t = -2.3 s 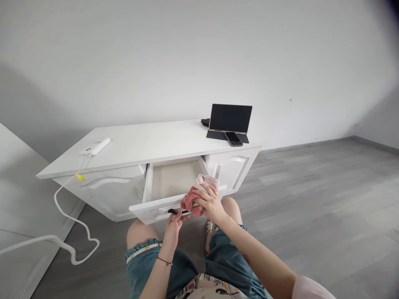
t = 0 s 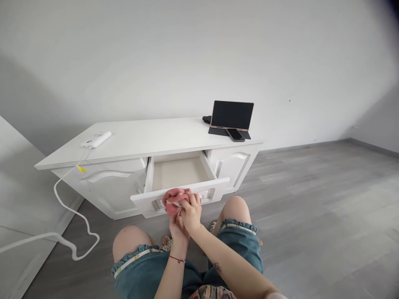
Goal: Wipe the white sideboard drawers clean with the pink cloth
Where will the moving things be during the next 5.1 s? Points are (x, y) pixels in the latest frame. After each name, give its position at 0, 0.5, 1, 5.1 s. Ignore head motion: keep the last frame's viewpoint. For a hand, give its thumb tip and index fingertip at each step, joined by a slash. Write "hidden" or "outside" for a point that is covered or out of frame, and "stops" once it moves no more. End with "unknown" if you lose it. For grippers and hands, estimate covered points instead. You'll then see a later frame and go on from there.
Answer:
pink cloth: (175, 199) (147, 213) (167, 212) hidden
white drawer with black handle: (178, 175) (177, 166) stops
right hand: (181, 205)/(173, 199) (143, 225)/(143, 220) (165, 226)/(164, 222) unknown

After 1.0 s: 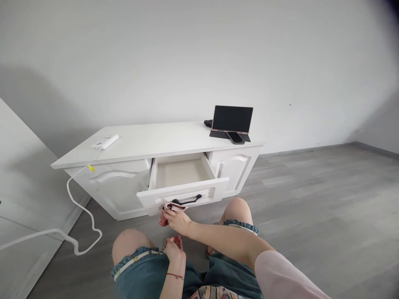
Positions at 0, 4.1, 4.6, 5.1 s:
pink cloth: (170, 211) hidden hidden (226, 193)
white drawer with black handle: hidden (182, 185) (183, 189) (184, 197)
left hand: (175, 232)/(173, 235) (182, 189)/(180, 187) (183, 193)/(180, 193) (184, 204)/(181, 204)

